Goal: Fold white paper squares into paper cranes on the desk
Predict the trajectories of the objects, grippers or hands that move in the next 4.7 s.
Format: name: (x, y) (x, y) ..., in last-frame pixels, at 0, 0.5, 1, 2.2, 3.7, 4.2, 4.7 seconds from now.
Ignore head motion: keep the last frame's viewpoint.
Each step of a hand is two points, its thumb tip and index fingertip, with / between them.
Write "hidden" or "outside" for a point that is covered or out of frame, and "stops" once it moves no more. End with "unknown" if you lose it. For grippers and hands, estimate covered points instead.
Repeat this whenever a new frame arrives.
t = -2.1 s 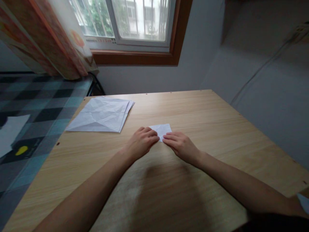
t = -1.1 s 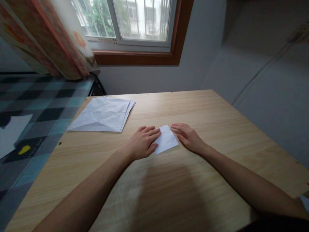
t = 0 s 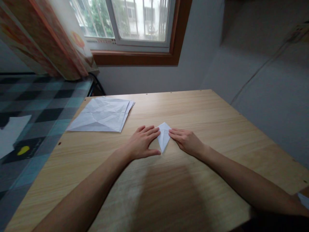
white folded origami paper: (164, 136) (164, 136) (163, 137) (162, 132) (163, 131) (161, 130) (160, 128)
left hand: (160, 154)/(161, 134) (161, 152)/(161, 128) (157, 143)/(153, 144) (159, 141)/(155, 143) (157, 139)/(156, 139) (155, 131)/(156, 117) (152, 130)/(153, 127)
right hand: (174, 139)/(166, 138) (169, 143)/(169, 141) (169, 154)/(167, 137) (164, 148)/(163, 142) (166, 140)/(170, 143) (168, 138)/(164, 138) (165, 144)/(162, 143)

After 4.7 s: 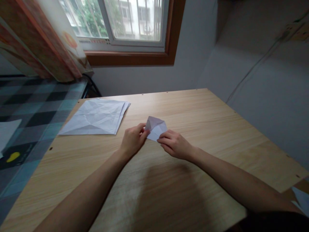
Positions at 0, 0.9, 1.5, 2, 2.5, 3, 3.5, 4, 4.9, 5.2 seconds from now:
white folded origami paper: (156, 129) (159, 130) (160, 138) (162, 136) (162, 135) (159, 139) (163, 138) (161, 140) (163, 137) (162, 135)
left hand: (148, 131)/(148, 128) (153, 139)/(155, 138) (156, 145)/(159, 140) (156, 147)/(158, 142) (157, 147)/(157, 138) (160, 157)/(158, 141) (160, 156)/(159, 143) (156, 142)/(154, 141) (153, 136)/(152, 138) (154, 135)/(155, 132)
right hand: (161, 144)/(158, 144) (163, 150)/(154, 149) (163, 138)/(160, 129) (171, 130)/(176, 119) (168, 136)/(164, 127) (162, 148)/(159, 133) (172, 131)/(170, 123) (169, 138)/(164, 136) (167, 132)/(165, 125) (166, 134)/(165, 126)

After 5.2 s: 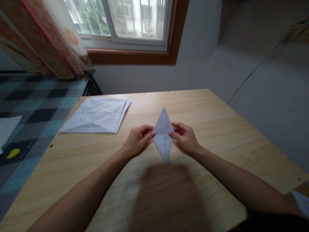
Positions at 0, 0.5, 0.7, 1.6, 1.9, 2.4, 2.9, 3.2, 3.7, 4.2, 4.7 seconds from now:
left hand: (155, 134)/(157, 132) (151, 134)/(155, 134) (152, 136)/(154, 137) (153, 135)/(153, 133) (151, 138)/(155, 140) (155, 143)/(158, 134) (156, 145)/(158, 140) (159, 147)/(158, 144) (155, 140)/(160, 138) (159, 147)/(162, 143) (160, 146)/(161, 144)
right hand: (168, 134)/(167, 126) (177, 135)/(173, 137) (172, 135)/(166, 138) (169, 134)/(166, 132) (172, 136)/(166, 139) (161, 152)/(159, 151) (160, 146)/(160, 145) (160, 149)/(160, 144) (165, 138)/(162, 137) (166, 134)/(161, 131) (168, 138)/(163, 138)

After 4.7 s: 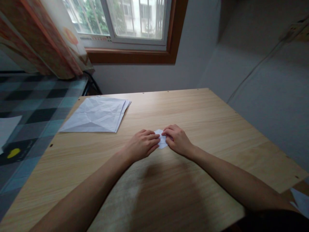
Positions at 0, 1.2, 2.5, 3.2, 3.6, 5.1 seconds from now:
white folded origami paper: (162, 139) (164, 140) (159, 132) (161, 134) stops
left hand: (159, 145)/(160, 143) (163, 159)/(164, 141) (158, 131)/(154, 136) (162, 147)/(165, 145) (160, 143)/(159, 141) (159, 143)/(161, 140)
right hand: (167, 137)/(162, 137) (171, 136)/(168, 135) (158, 138)/(160, 130) (165, 134)/(160, 126) (163, 143)/(163, 139) (167, 131)/(161, 130)

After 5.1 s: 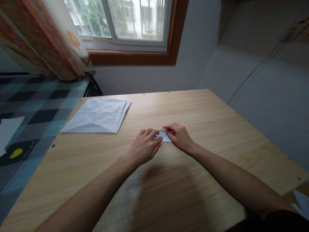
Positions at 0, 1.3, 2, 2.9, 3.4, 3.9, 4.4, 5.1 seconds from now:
white folded origami paper: (163, 136) (160, 132) (160, 134) (159, 133) (161, 132) (158, 134) (155, 129) (152, 128)
left hand: (160, 144)/(162, 141) (158, 133)/(155, 137) (160, 134)/(150, 129) (158, 134)/(149, 128) (157, 134)/(154, 133) (154, 133)/(155, 133) (157, 133)/(155, 135) (159, 134)/(156, 133)
right hand: (167, 132)/(162, 131) (162, 132)/(167, 123) (160, 132)/(162, 132) (159, 134)/(163, 132) (163, 131)/(164, 130) (160, 134)/(164, 132) (162, 134)/(160, 134) (159, 141)/(153, 139)

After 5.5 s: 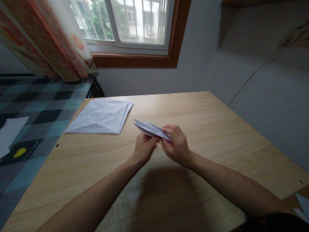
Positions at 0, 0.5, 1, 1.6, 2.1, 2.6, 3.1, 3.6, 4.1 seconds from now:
white folded origami paper: (154, 131) (155, 131) (157, 136) (156, 128) (163, 128) (161, 137) (161, 137) (160, 136) (160, 141)
left hand: (161, 137)/(159, 136) (165, 138)/(161, 136) (160, 134)/(157, 132) (149, 128)/(136, 117) (157, 133)/(156, 139) (157, 134)/(151, 131) (158, 138)/(158, 129) (159, 135)/(155, 134) (158, 133)/(157, 134)
right hand: (164, 138)/(160, 131) (163, 137)/(159, 135) (160, 135)/(160, 131) (165, 132)/(163, 131) (167, 128)/(175, 115) (163, 133)/(169, 129) (166, 135)/(164, 131) (162, 135)/(166, 131) (161, 137)/(165, 132)

